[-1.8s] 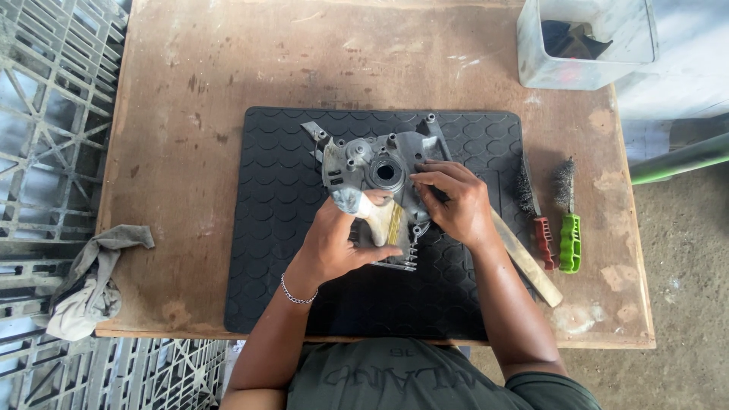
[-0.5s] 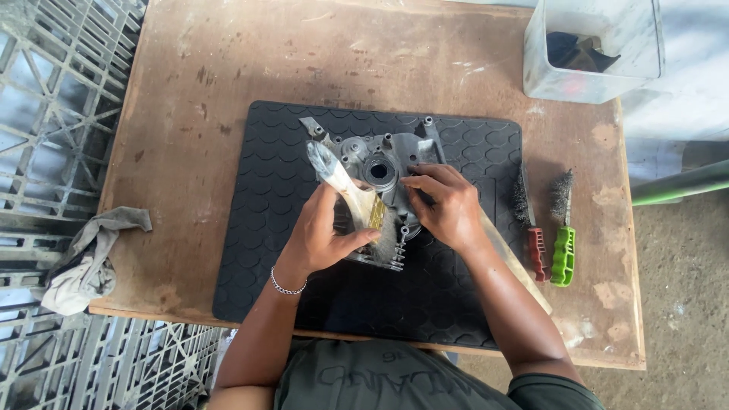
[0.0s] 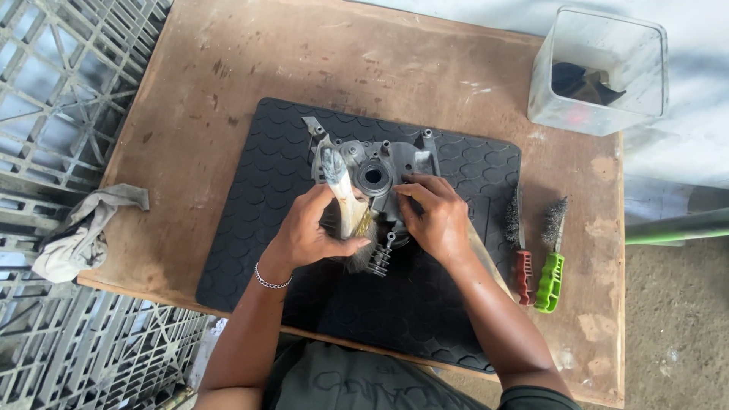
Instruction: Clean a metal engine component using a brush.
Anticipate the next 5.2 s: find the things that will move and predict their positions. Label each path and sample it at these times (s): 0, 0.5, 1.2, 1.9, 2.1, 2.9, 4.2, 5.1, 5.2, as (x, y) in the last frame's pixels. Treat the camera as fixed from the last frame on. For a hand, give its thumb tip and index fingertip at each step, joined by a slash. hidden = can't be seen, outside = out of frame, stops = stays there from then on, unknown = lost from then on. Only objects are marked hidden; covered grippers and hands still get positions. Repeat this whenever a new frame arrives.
left hand: (368, 245)/(357, 191) (365, 229)/(343, 170) (371, 232)/(353, 177) (370, 220)/(351, 173) (366, 220)/(344, 172) (363, 237)/(348, 188) (360, 234)/(354, 194) (365, 221)/(351, 190) (364, 224)/(350, 189)

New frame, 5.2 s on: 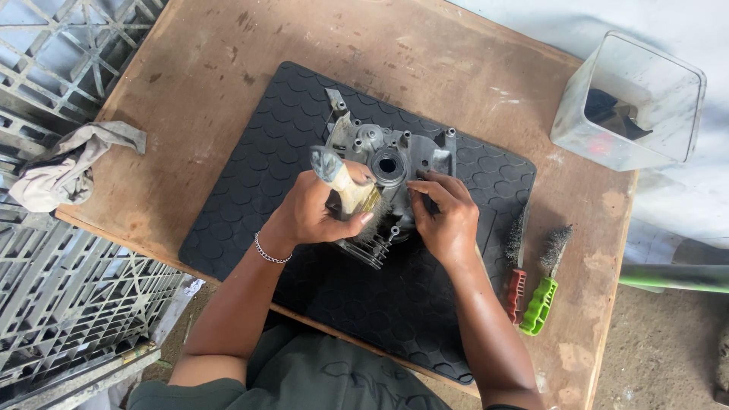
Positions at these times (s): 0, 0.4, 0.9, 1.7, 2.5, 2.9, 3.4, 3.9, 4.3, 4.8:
wooden-handled paintbrush: (351, 191) (349, 197) (350, 182) (348, 193) (408, 199) (435, 223) (422, 238) (455, 215) (446, 207) (459, 221)
left hand: (371, 219)/(364, 180) (367, 237)/(365, 187) (378, 211)/(362, 168) (372, 201)/(372, 188) (397, 269)/(407, 153) (355, 183)/(380, 158) (347, 161)/(365, 164) (337, 163)/(348, 175) (337, 171)/(342, 177) (337, 170)/(345, 177)
right hand: (416, 186)/(410, 183) (415, 187)/(410, 183) (417, 186)/(411, 181) (418, 189)/(412, 185) (380, 211)/(397, 187) (420, 226)/(416, 218) (416, 241)/(414, 232) (450, 211)/(453, 205) (441, 209)/(441, 196) (465, 221)/(459, 214)

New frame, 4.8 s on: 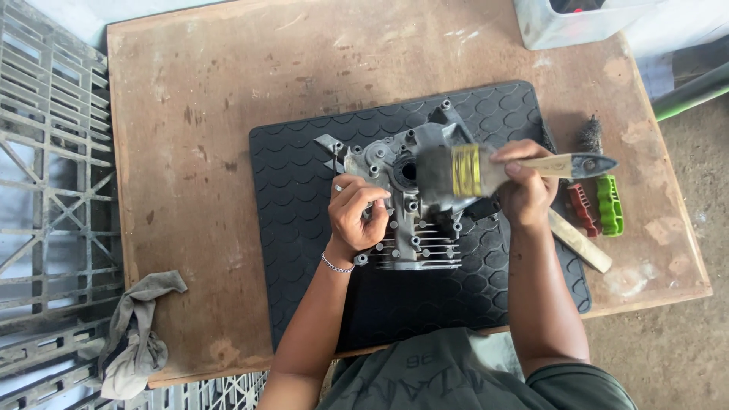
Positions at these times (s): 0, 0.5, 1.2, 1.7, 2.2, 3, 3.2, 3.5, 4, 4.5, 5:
wooden-handled paintbrush: (507, 170) (498, 179) (490, 181) (516, 178) (520, 170) (535, 172) (542, 154) (551, 146) (561, 158) (561, 172) (577, 184)
gray metal engine block: (406, 190) (406, 190) (406, 190) (406, 190) (406, 190) (418, 183) (418, 174) (433, 154) (447, 148) (471, 143) (507, 140)
left hand: (379, 196)/(390, 198) (382, 192)/(393, 196) (388, 202)/(409, 170) (391, 180)/(412, 150) (426, 199)/(428, 169) (423, 246)/(455, 235) (426, 225)/(451, 218) (442, 186)/(410, 168) (461, 174)/(438, 146) (498, 166)/(526, 138) (528, 169)/(562, 117)
right hand: (513, 167)/(502, 163) (498, 184)/(489, 175) (468, 181)/(460, 165) (482, 174)/(478, 158) (486, 164)/(480, 151) (522, 171)/(512, 153) (527, 153)/(518, 135) (545, 140)/(537, 123) (557, 150)/(551, 135) (560, 167)/(550, 153) (573, 178)/(565, 165)

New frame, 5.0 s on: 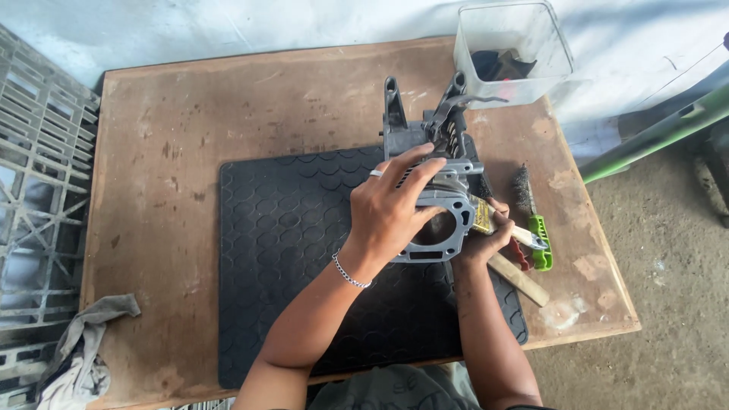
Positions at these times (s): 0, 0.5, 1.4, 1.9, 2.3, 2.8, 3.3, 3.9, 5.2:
wooden-handled paintbrush: (501, 223) (521, 221) (499, 186) (474, 167) (487, 187) (487, 176) (487, 172) (486, 172) (486, 196)
gray metal engine block: (431, 182) (423, 185) (413, 191) (386, 207) (380, 194) (387, 188) (386, 185) (389, 181) (380, 172)
left hand: (440, 205)/(445, 157) (431, 223)/(436, 170) (419, 213)/(411, 190) (383, 188)/(369, 161) (369, 157)/(354, 135) (389, 214)/(355, 121) (376, 200)/(344, 127) (383, 213)/(372, 165) (355, 164)/(348, 120)
right hand: (496, 217)/(490, 206) (533, 211)/(528, 194) (519, 170)/(501, 161) (491, 142)/(472, 133) (509, 183)/(508, 157) (496, 164)/(508, 149) (493, 163)/(499, 145) (487, 166)/(500, 147) (461, 193)/(463, 171)

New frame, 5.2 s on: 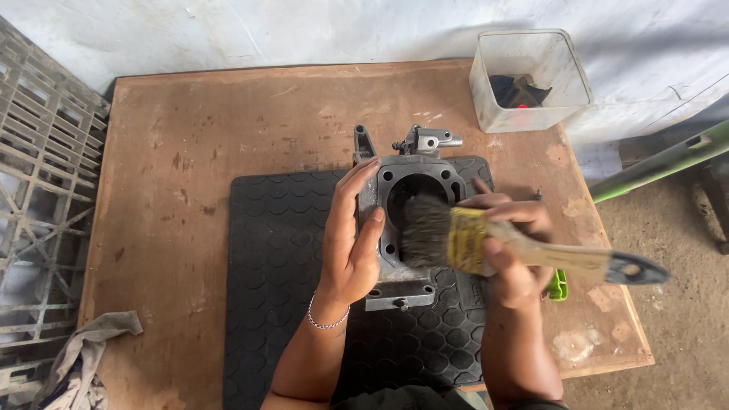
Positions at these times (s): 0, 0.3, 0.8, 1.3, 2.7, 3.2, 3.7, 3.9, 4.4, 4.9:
wooden-handled paintbrush: (513, 248) (530, 245) (504, 246) (540, 254) (543, 244) (513, 255) (562, 252) (568, 258) (557, 254) (533, 265)
right hand: (488, 243)/(489, 218) (503, 241)/(506, 217) (476, 244)/(474, 221) (514, 246)/(512, 223) (524, 247)/(521, 218) (489, 261)/(482, 235) (541, 252)/(542, 225) (552, 256)/(551, 227) (543, 256)/(543, 230) (507, 269)/(507, 246)

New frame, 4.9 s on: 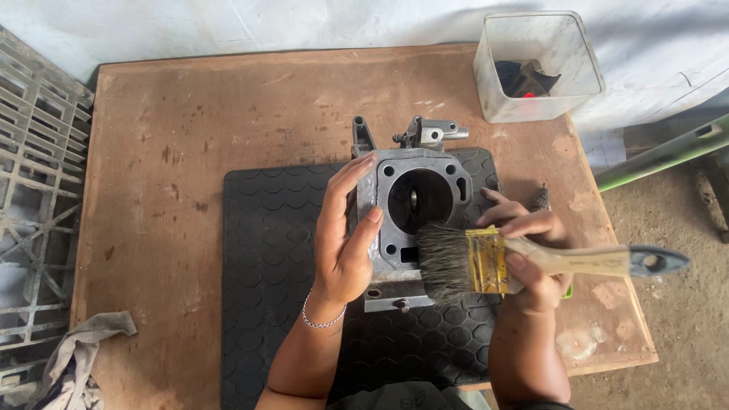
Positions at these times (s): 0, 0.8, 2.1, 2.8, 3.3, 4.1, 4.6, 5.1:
wooden-handled paintbrush: (538, 261) (578, 192) (499, 194) (508, 195) (546, 196) (542, 197) (535, 194) (500, 192)
right hand: (510, 265)/(511, 241) (564, 186)/(573, 162) (462, 185)/(466, 156) (461, 184)/(471, 157) (523, 187)/(535, 157) (527, 190)/(535, 161) (507, 182)/(521, 154) (470, 181)/(482, 152)

